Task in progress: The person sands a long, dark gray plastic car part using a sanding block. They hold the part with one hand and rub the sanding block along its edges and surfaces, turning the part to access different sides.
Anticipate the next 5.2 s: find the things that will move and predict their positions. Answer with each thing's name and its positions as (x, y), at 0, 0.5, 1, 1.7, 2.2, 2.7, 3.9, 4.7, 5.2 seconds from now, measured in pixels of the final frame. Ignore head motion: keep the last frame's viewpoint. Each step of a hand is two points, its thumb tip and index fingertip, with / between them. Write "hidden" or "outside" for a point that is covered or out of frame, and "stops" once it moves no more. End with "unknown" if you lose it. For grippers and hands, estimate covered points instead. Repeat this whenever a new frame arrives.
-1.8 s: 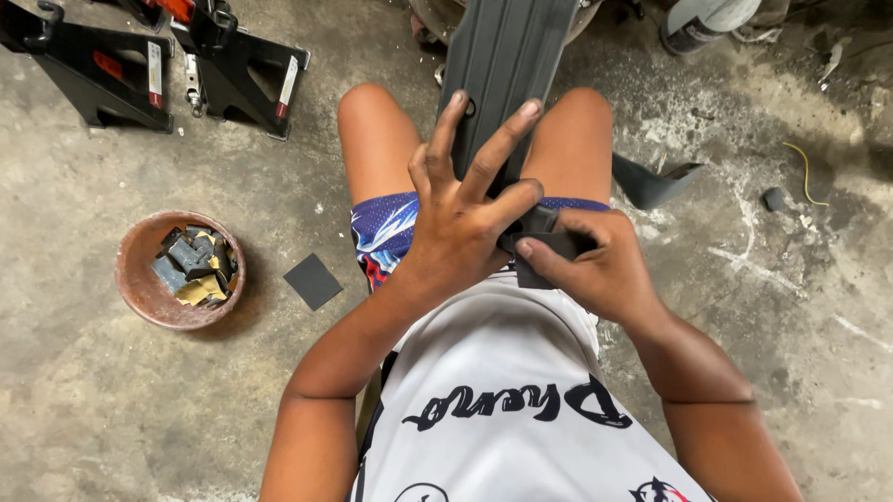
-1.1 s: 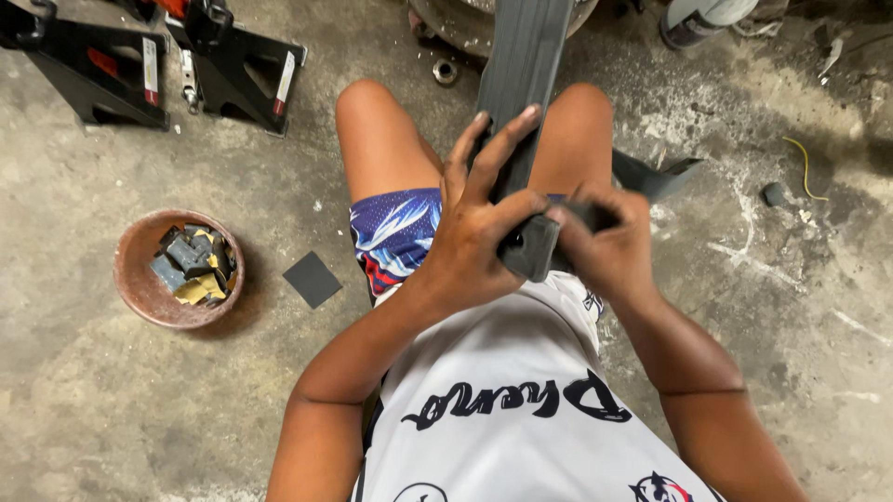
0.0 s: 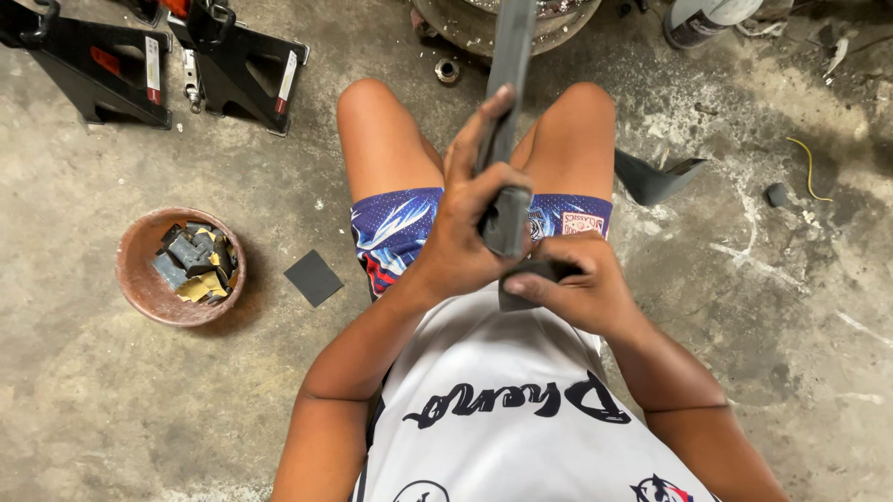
long dark gray ribbed plastic car part: (511, 70) (523, 79) (541, 90) (540, 93) (540, 91) (532, 89) (540, 93) (574, 99) (617, 117)
dark gray square sanding pad: (533, 280) (629, 218) (566, 254) (580, 225) (581, 218) (573, 224) (560, 234) (568, 239) (605, 195)
left hand: (549, 228)/(535, 192) (535, 233)/(539, 206) (562, 254)/(559, 212) (559, 255)/(559, 210) (559, 259)/(559, 209) (558, 253)/(555, 208) (548, 260)/(556, 209) (534, 269)/(554, 225) (528, 182)/(547, 148)
right hand: (516, 286)/(537, 285) (629, 225)/(647, 232) (542, 298)/(563, 257) (565, 268)/(565, 230) (552, 261)/(560, 221) (553, 277)/(553, 223) (559, 288)/(543, 224) (573, 278)/(551, 226) (631, 222)/(595, 178)

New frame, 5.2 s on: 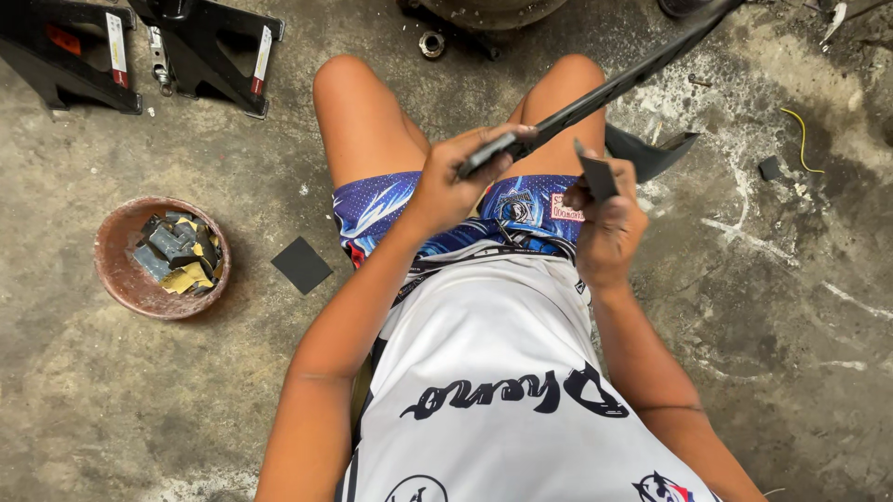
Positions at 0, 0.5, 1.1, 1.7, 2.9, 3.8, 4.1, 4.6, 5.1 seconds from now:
long dark gray ribbed plastic car part: (607, 92) (601, 103) (605, 108) (611, 107) (617, 109) (620, 113) (617, 116) (606, 120) (602, 118)
dark gray square sanding pad: (596, 174) (532, 133) (539, 128) (519, 151) (542, 129) (525, 140) (521, 150) (587, 185) (567, 197)
left hand: (516, 163)/(535, 126) (528, 152)/(525, 123) (538, 148)/(535, 128) (538, 147)/(537, 123) (530, 160)/(527, 144) (535, 156)/(531, 141) (536, 143)/(529, 136) (537, 171)/(536, 152) (547, 202)/(547, 170)
right hand: (621, 203)/(586, 157) (518, 165)/(531, 121) (529, 161)/(538, 118) (527, 176)/(522, 131) (532, 165)/(534, 121) (530, 167)/(532, 125) (529, 182)/(525, 140) (588, 193)/(597, 159) (567, 206)/(568, 181)

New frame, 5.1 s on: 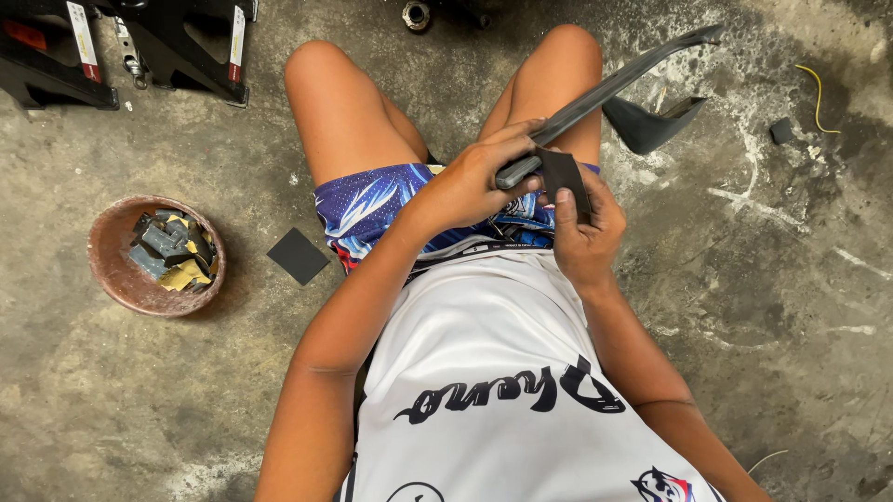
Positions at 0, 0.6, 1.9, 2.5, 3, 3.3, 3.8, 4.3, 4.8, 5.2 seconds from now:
long dark gray ribbed plastic car part: (597, 95) (545, 75) (452, 76) (458, 81) (450, 77) (439, 82) (424, 86) (450, 85) (452, 82) (434, 82)
dark gray square sanding pad: (562, 181) (592, 174) (523, 225) (567, 192) (509, 239) (509, 238) (598, 198) (528, 229) (531, 227) (567, 189)
left hand: (541, 188)/(540, 153) (533, 212)/(547, 169) (522, 247)/(509, 192) (503, 242)/(494, 189) (510, 244)/(499, 193) (500, 254)/(485, 202) (475, 243)/(459, 203) (497, 265)/(489, 213) (503, 265)/(492, 215) (489, 265)/(480, 214)
right hand: (562, 191)/(563, 164) (589, 186)/(599, 155) (532, 218)/(511, 205) (565, 185)/(557, 164) (517, 240)/(483, 232) (512, 246)/(479, 231) (579, 205)/(573, 183) (509, 252)/(525, 227) (512, 255)/(531, 235) (546, 206)/(567, 186)

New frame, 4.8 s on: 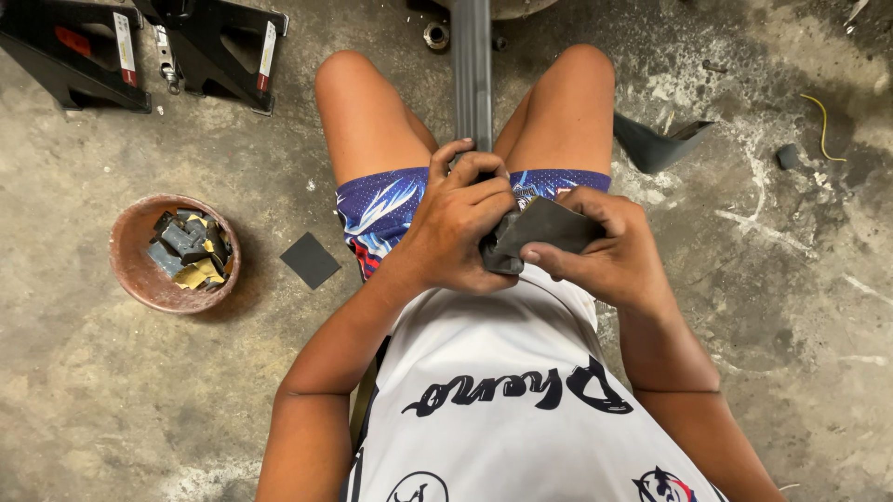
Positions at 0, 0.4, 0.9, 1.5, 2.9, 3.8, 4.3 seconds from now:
long dark gray ribbed plastic car part: (473, 91) (457, 90) (468, 90) (442, 83) (489, 92) (508, 95) (465, 95)
dark gray square sanding pad: (544, 230) (579, 195) (532, 223) (515, 225) (567, 182) (477, 245) (480, 215)
left hand: (515, 267)/(506, 217) (501, 266)/(495, 216) (511, 269)/(506, 212) (509, 248)/(494, 198) (516, 280)/(517, 215) (530, 297)/(525, 233) (493, 264)/(493, 197)
right hand: (524, 256)/(544, 237) (558, 210)/(579, 193) (541, 237)/(552, 181) (516, 259)/(508, 225) (622, 234)/(593, 191) (506, 294)/(480, 243) (490, 260)/(477, 205)

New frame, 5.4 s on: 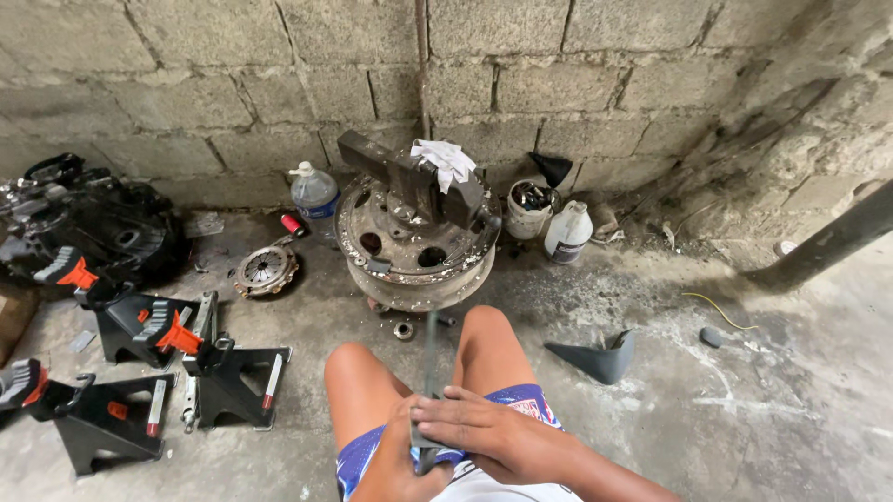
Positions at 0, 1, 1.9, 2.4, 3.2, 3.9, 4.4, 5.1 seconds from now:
long dark gray ribbed plastic car part: (430, 370) (434, 351) (445, 354) (442, 358) (450, 366) (390, 255) (464, 226) (549, 236)
dark gray square sanding pad: (426, 425) (482, 357) (447, 401) (459, 403) (461, 420) (532, 392) (532, 333) (569, 260)
left hand: (446, 459)/(446, 412) (460, 442)/(440, 400) (480, 452)/(477, 409) (486, 448)/(470, 391) (488, 462)/(483, 413) (429, 378)/(426, 355) (465, 391)/(462, 376) (445, 408)/(411, 363)
right hand: (468, 453)/(416, 428) (509, 392)/(472, 361) (491, 424)/(444, 398) (499, 428)/(457, 403) (498, 440)/(459, 419) (550, 404)/(520, 382) (539, 332)/(530, 328) (577, 262)/(573, 243)

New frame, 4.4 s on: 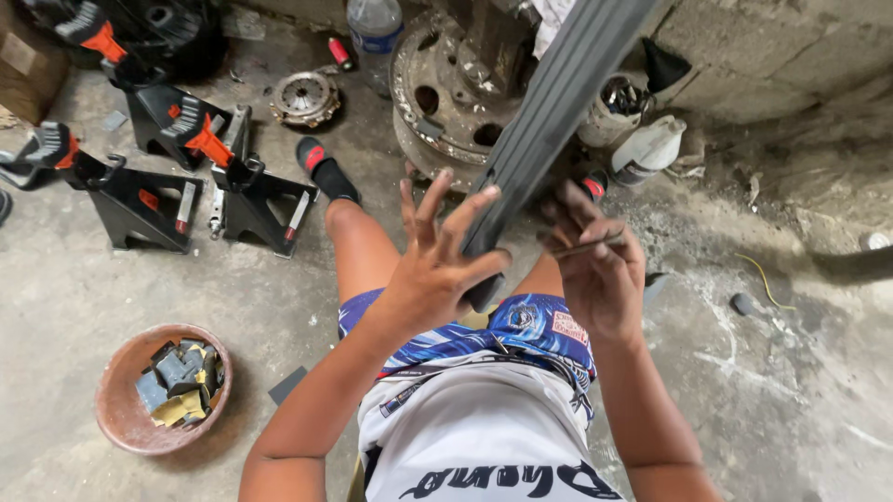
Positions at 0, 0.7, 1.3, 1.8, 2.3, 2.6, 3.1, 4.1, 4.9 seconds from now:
long dark gray ribbed plastic car part: (555, 98) (651, 142) (568, 176) (561, 204) (562, 192) (544, 184) (536, 172) (548, 184) (547, 148)
dark gray square sanding pad: (589, 247) (662, 178) (612, 199) (476, 259) (485, 248) (471, 276) (467, 279) (479, 239) (551, 177)
left hand: (492, 282)/(496, 268) (466, 292)/(448, 239) (390, 263)/(451, 215) (393, 270)/(472, 254) (386, 280)/(464, 246) (431, 308)/(492, 227) (477, 342)/(499, 256) (391, 270)/(470, 248) (393, 243)/(455, 222)
right hand: (598, 248)/(590, 241) (672, 183)/(676, 158) (626, 221)/(623, 203) (468, 319)/(465, 242) (472, 306)/(469, 232) (473, 309)/(478, 233) (498, 314)/(475, 254) (477, 294)/(457, 227) (531, 241)/(531, 174)

